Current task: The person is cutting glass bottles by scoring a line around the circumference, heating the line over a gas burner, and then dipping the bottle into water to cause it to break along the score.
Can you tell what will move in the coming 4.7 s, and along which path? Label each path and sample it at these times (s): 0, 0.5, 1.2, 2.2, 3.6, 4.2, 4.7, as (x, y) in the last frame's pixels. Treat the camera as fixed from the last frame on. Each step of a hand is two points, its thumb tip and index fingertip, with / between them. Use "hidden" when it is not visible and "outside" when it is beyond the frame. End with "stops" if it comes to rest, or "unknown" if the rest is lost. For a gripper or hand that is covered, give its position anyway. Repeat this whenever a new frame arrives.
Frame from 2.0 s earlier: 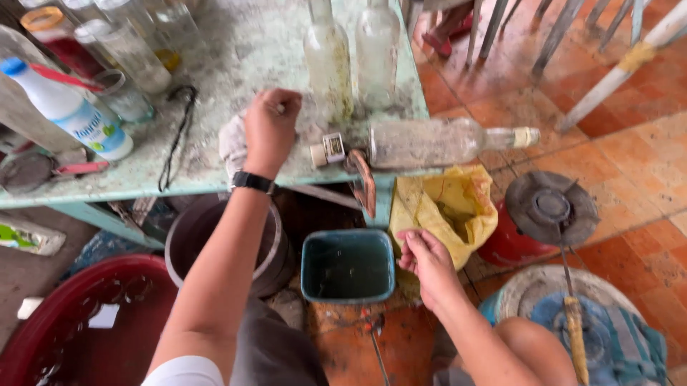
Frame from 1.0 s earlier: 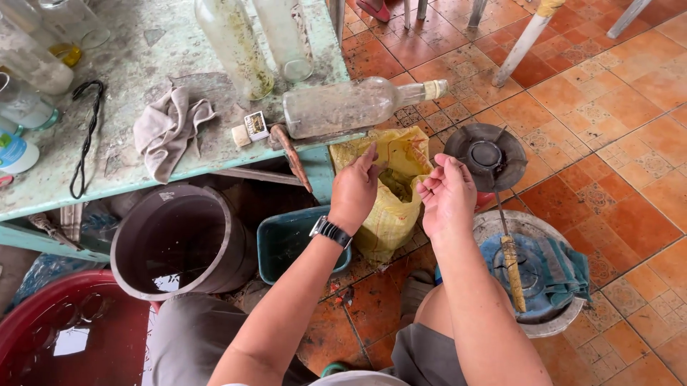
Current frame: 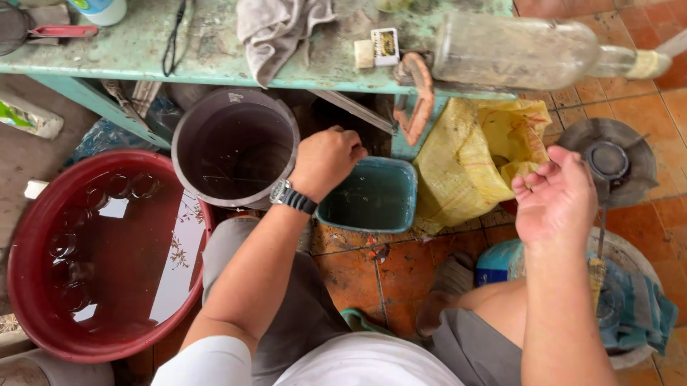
left hand: (362, 150)/(351, 154) (386, 161)/(378, 171) (392, 177)/(390, 165) (382, 162)/(385, 149) (390, 142)/(389, 127) (405, 158)/(409, 152) (399, 153)/(404, 148)
right hand: (567, 153)/(552, 153) (487, 165)/(476, 194) (421, 185)/(420, 189) (415, 187)/(416, 180) (463, 171)/(454, 179) (466, 170)/(465, 178) (452, 166)/(449, 174)

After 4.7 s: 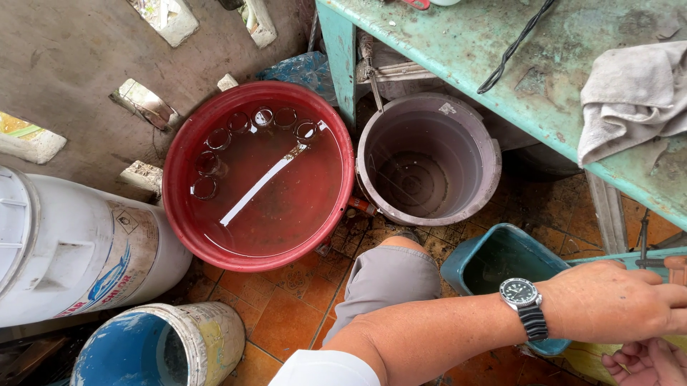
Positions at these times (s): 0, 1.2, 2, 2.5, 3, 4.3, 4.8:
left hand: (657, 315)/(672, 316) (661, 328)/(647, 320) (642, 298)/(634, 292) (616, 237)/(616, 240) (611, 231)/(611, 235) outside unknown
right hand: (654, 332)/(637, 334) (657, 355)/(639, 349) outside/(668, 377) outside/(681, 378) (675, 360)/(660, 358) (650, 334)/(629, 321) (666, 353)/(646, 347)

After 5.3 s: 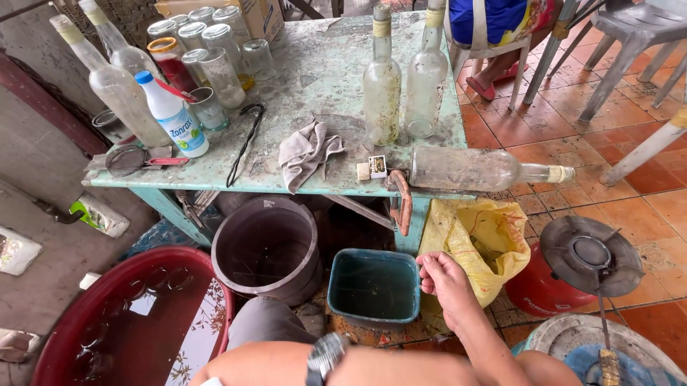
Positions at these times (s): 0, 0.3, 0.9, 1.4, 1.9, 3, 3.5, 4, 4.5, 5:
left hand: outside (407, 279)/(411, 274) (370, 220)/(371, 240) (366, 224)/(368, 230) (356, 224)/(366, 226) (363, 230)/(365, 228) (365, 223)/(373, 228) (370, 220)/(377, 228) (358, 216)/(369, 229) (342, 230)/(350, 224)
right hand: (426, 260)/(417, 265) (423, 259)/(415, 265) (428, 264)/(419, 267) (426, 263)/(418, 267) (442, 266)/(431, 267) (444, 259)/(432, 262) (460, 256)/(445, 260) (467, 259)/(452, 261) (466, 254)/(453, 257) (453, 256)/(443, 257)

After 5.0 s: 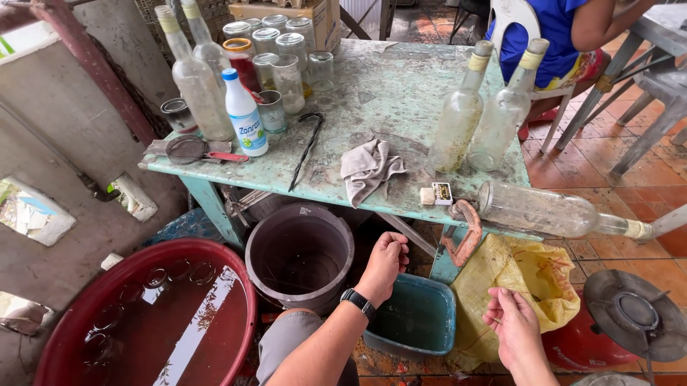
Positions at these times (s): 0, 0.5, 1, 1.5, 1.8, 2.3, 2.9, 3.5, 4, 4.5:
left hand: (395, 249)/(405, 243) (395, 250)/(400, 250) (397, 232)/(415, 240) (415, 237)/(426, 244) (422, 238)/(431, 245) (421, 239)/(429, 250) (417, 235)/(419, 254) (405, 234)/(408, 244) (397, 234)/(402, 241) (393, 231)/(398, 239)
right hand: (502, 290)/(490, 291) (489, 292)/(480, 292) (491, 293)/(480, 292) (517, 297)/(501, 298) (526, 300)/(509, 301) (532, 302)/(517, 303) (526, 297)/(512, 297) (510, 293)/(497, 292) (491, 292)/(480, 291) (485, 295)/(475, 293)

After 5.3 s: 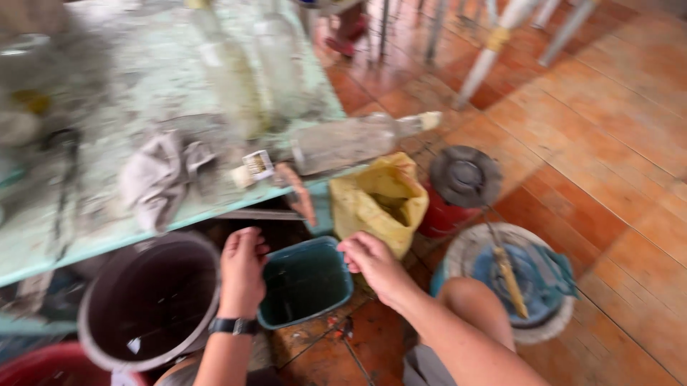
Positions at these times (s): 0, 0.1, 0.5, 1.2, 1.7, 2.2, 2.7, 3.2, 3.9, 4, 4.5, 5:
left hand: (254, 231)/(256, 231) (255, 230)/(258, 233) (271, 222)/(276, 227) (283, 220)/(288, 227) (276, 221)/(281, 226) (251, 229)/(256, 233) (233, 234)/(240, 237) (234, 233)/(241, 236) (256, 226)/(264, 229) (261, 225)/(267, 228) (280, 218)/(285, 223) (282, 218)/(288, 223)
right hand: (345, 242)/(341, 246) (347, 246)/(339, 252) (352, 249)/(347, 258) (357, 248)/(351, 255) (347, 249)/(344, 258) (324, 259)/(325, 266) (307, 269)/(309, 276) (304, 269)/(303, 275) (324, 269)/(326, 275) (329, 268)/(330, 274) (343, 265)/(347, 273) (344, 263)/(350, 275)

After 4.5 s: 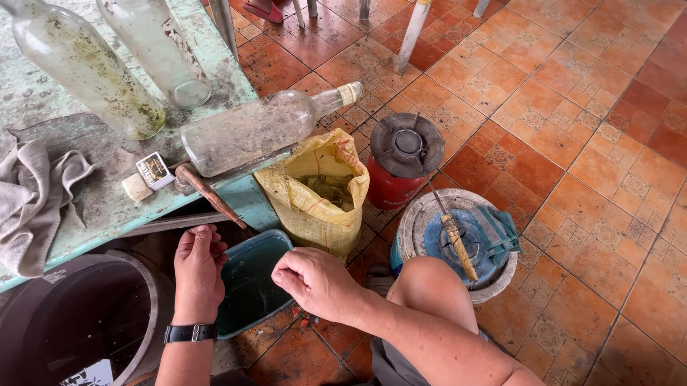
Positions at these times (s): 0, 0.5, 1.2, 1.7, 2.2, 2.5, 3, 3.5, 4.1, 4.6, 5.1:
left hand: (203, 226)/(212, 230) (207, 225)/(216, 229) (182, 239)/(189, 241) (161, 250)/(167, 247) (155, 251)/(176, 258) (154, 246)/(180, 254) (186, 231)/(206, 237) (208, 222)/(221, 228) (192, 230)/(201, 227) (156, 247)/(171, 250) (148, 251)/(164, 253)
right hand: (274, 274)/(281, 280) (274, 271)/(284, 281) (254, 283)/(262, 290) (237, 292)/(244, 295) (237, 294)/(244, 299) (244, 287)/(249, 292) (259, 285)/(267, 286) (275, 278)/(283, 285) (266, 277)/(273, 278) (256, 276)/(264, 275) (252, 279)/(259, 278)

